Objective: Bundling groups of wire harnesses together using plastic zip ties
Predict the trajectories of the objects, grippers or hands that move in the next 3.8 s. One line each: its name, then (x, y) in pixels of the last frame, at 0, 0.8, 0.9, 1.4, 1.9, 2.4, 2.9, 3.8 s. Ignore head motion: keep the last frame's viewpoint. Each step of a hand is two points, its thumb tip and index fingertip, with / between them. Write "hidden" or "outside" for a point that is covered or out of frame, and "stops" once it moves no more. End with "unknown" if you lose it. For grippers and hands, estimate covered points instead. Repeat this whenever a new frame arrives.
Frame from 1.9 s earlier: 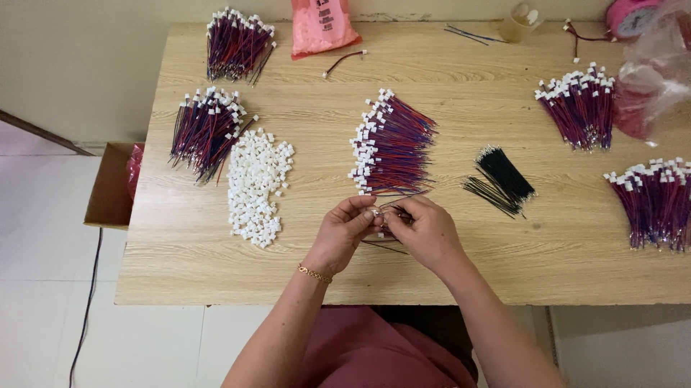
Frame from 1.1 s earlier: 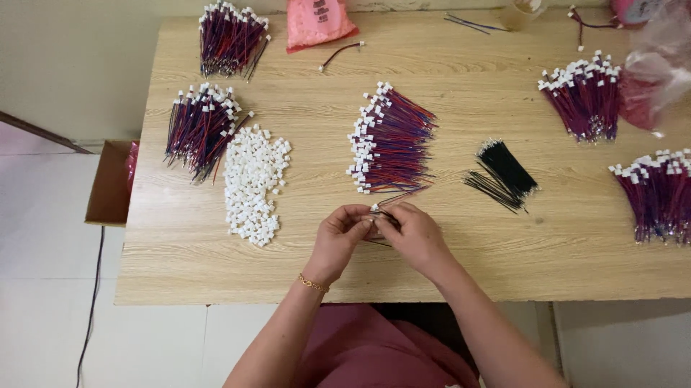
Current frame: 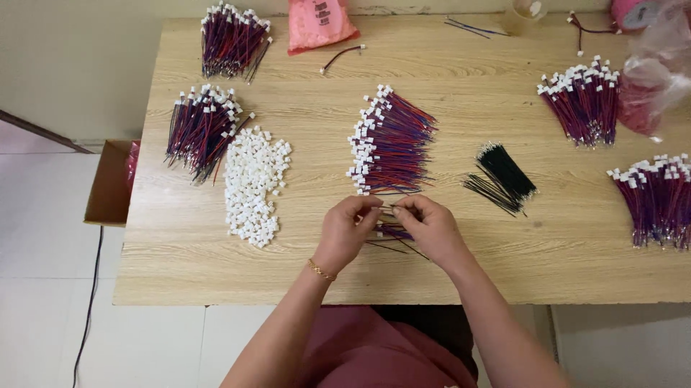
few thin black wires: (410, 211) (401, 213) (401, 213) (401, 216) (403, 215) (400, 217) (396, 219) (417, 189)
red and blue wire harness with white connector: (393, 207) (384, 214) (385, 214) (384, 217) (384, 216) (385, 219) (384, 219) hidden
left hand: (379, 212)/(380, 203) (368, 213)/(374, 205) (368, 213)/(374, 205) (368, 215)/(376, 208) (367, 214)/(373, 208) (371, 216)/(377, 209) (372, 219)/(378, 212) (366, 199)/(368, 192)
right hand: (397, 212)/(395, 206) (387, 217)/(387, 211) (386, 218)/(386, 213) (385, 222)/(389, 216) (384, 219)/(387, 215) (385, 221)/(390, 215) (382, 224)/(387, 221) (415, 192)/(410, 189)

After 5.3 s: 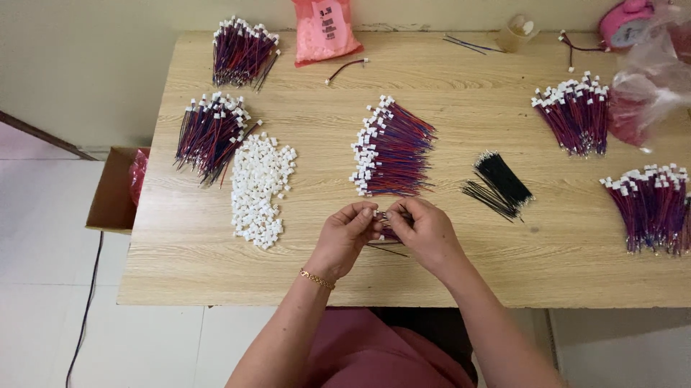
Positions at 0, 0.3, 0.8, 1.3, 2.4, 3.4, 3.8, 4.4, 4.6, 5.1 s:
few thin black wires: (405, 217) (403, 217) (396, 219) (415, 192) (402, 210) (398, 216) (396, 216) hidden hidden hidden
red and blue wire harness with white connector: hidden hidden hidden (386, 192) (381, 202) (383, 210) (384, 210) (389, 212) stops
left hand: (370, 211)/(376, 208) (371, 211)/(377, 208) (372, 215)/(376, 212) (363, 202)/(361, 195) (363, 208)/(362, 199) (366, 213)/(368, 206) (368, 216)/(370, 208) (374, 215)/(376, 209) (366, 219)/(368, 212) (356, 223)/(358, 215)
right hand: (391, 216)/(391, 212) (389, 217)/(391, 213) (383, 218)/(386, 217) (410, 193)/(411, 192) (388, 204)/(387, 200) (383, 213)/(386, 213) (383, 214)/(385, 215) (395, 209)/(395, 208) (456, 197)/(464, 184) (472, 194)/(477, 201)

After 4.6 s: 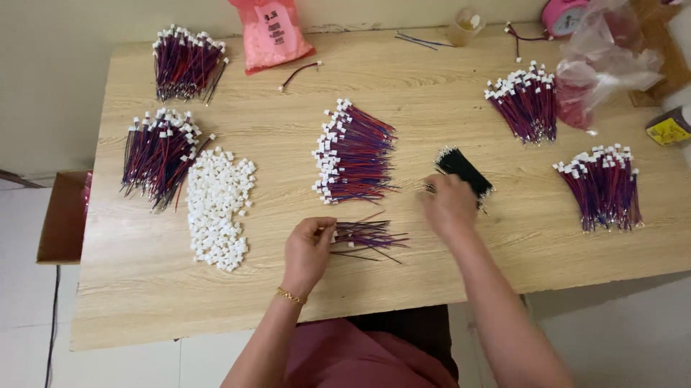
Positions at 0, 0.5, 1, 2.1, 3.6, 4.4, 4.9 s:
bunch of black wires: (452, 197) (454, 197) (449, 201) (450, 185) (391, 214) stops
red and blue wire harness with white connector: (358, 221) (354, 223) (349, 248) (349, 249) hidden hidden hidden
left hand: (332, 228)/(334, 221) (322, 234)/(324, 225) (313, 255)/(318, 246) (319, 255)/(324, 247) (332, 186)/(328, 181) (322, 181)/(320, 173) (326, 182)/(326, 178)
right hand: (421, 196)/(427, 182) (436, 191)/(442, 197) (437, 197)/(440, 193) (435, 182)/(435, 178) (383, 216)/(381, 222) stops

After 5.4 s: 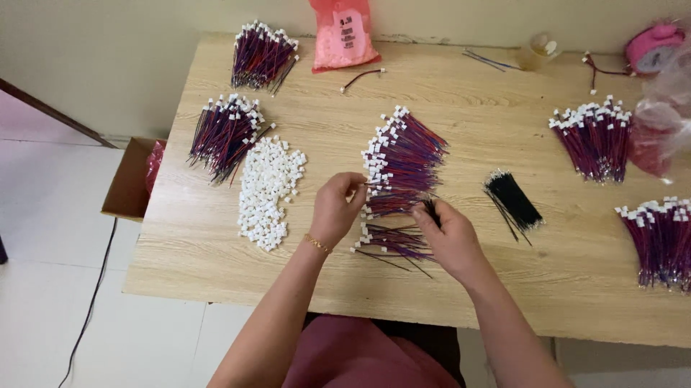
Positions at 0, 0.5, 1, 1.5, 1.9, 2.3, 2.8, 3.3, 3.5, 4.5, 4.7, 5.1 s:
bunch of black wires: (434, 214) (415, 221) (410, 225) (413, 224) (412, 224) (428, 223) (452, 223) (449, 226) (434, 219) (411, 214) (408, 217) (406, 224)
red and blue wire harness with white connector: (391, 189) (395, 211) (389, 220) (395, 222) (394, 223) (399, 227) (395, 229) hidden hidden hidden hidden hidden
red and blue wire harness with white connector: hidden hidden hidden hidden hidden hidden hidden hidden (398, 210) (388, 200) (392, 212) (388, 223)
left hand: (365, 190)/(367, 181) (372, 217)/(376, 206) (372, 224)/(378, 214) (378, 225)/(384, 215) (377, 224)/(383, 214) (375, 225)/(381, 215) (363, 231)/(364, 225) (376, 195)/(374, 190) (377, 193)/(374, 188) (361, 201)/(365, 194) (370, 215)/(376, 208) (369, 222)/(375, 216)
right hand: (416, 210)/(416, 215) (397, 218)/(400, 212) (393, 226)/(396, 220) (397, 224)/(406, 218) (396, 226)/(403, 219) (409, 220)/(412, 215) (438, 219)/(438, 222) (434, 223)/(435, 222) (421, 218)/(422, 211) (395, 212)/(394, 210) (391, 218)/(399, 209) (390, 226)/(396, 219)

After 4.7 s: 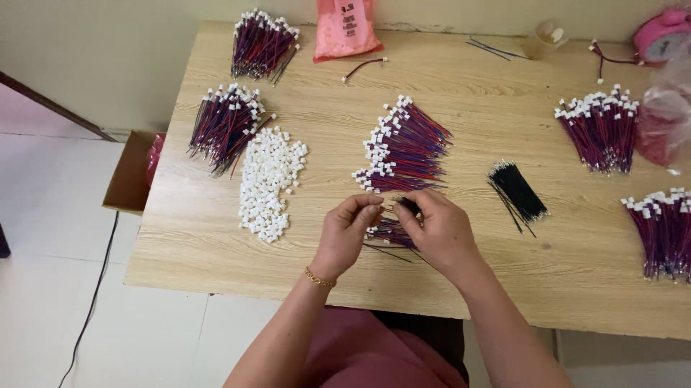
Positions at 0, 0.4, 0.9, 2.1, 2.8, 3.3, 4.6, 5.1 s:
bunch of black wires: (411, 208) (409, 215) (411, 215) (447, 192) (410, 210) (407, 216) (409, 219) (408, 221)
red and blue wire harness with white connector: (395, 203) (392, 214) (395, 214) (417, 220) hidden hidden hidden hidden
red and blue wire harness with white connector: hidden hidden hidden (395, 189) (394, 195) (387, 204) (391, 221) (392, 220)
left hand: (373, 207)/(379, 199) (371, 213)/(378, 207) (374, 213)/(381, 207) (371, 192)/(370, 186) (368, 198)/(367, 191) (367, 208)/(366, 201) (375, 220)/(380, 210) (375, 220)/(380, 210)
right hand: (395, 209)/(402, 200) (393, 217)/(399, 210) (394, 217)/(399, 210) (439, 190)/(431, 192) (396, 218)/(408, 212) (395, 219)/(395, 211) (393, 224)/(393, 218) (395, 222)/(396, 217)

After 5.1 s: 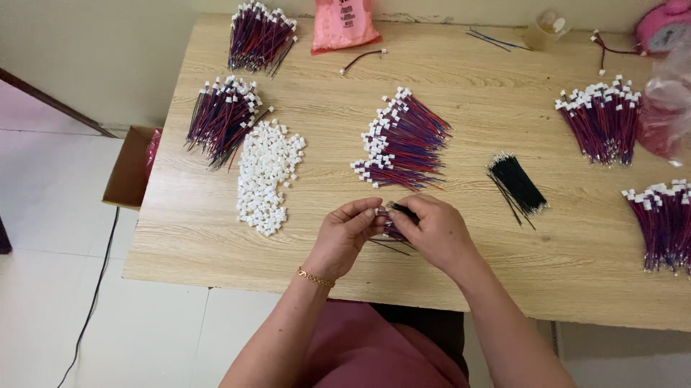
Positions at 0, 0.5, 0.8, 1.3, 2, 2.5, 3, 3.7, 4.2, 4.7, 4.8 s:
bunch of black wires: (406, 213) (407, 213) (407, 212) (402, 211) (445, 180) (428, 192) (422, 200) (415, 208) (406, 207) (446, 177) (446, 176)
red and blue wire harness with white connector: hidden hidden hidden hidden hidden (398, 184) (395, 202) (396, 208) (394, 210) (395, 213) (397, 214)
left hand: (373, 212)/(378, 203) (375, 213)/(380, 203) (377, 214)/(382, 204) (377, 213)/(382, 204) (375, 193)/(374, 184) (380, 187)/(378, 184) (379, 197)/(383, 187) (379, 206)/(384, 197) (380, 209)/(384, 201) (368, 210)/(368, 205) (370, 204)/(370, 197)
right hand: (393, 214)/(394, 210) (393, 216)/(395, 214) (392, 214)/(396, 212) (389, 211)/(394, 210) (437, 176)/(430, 182) (416, 194)/(415, 190) (406, 199)/(406, 195) (399, 206)/(403, 204) (390, 209)/(397, 207) (437, 177)/(426, 181) (436, 176)/(427, 178)

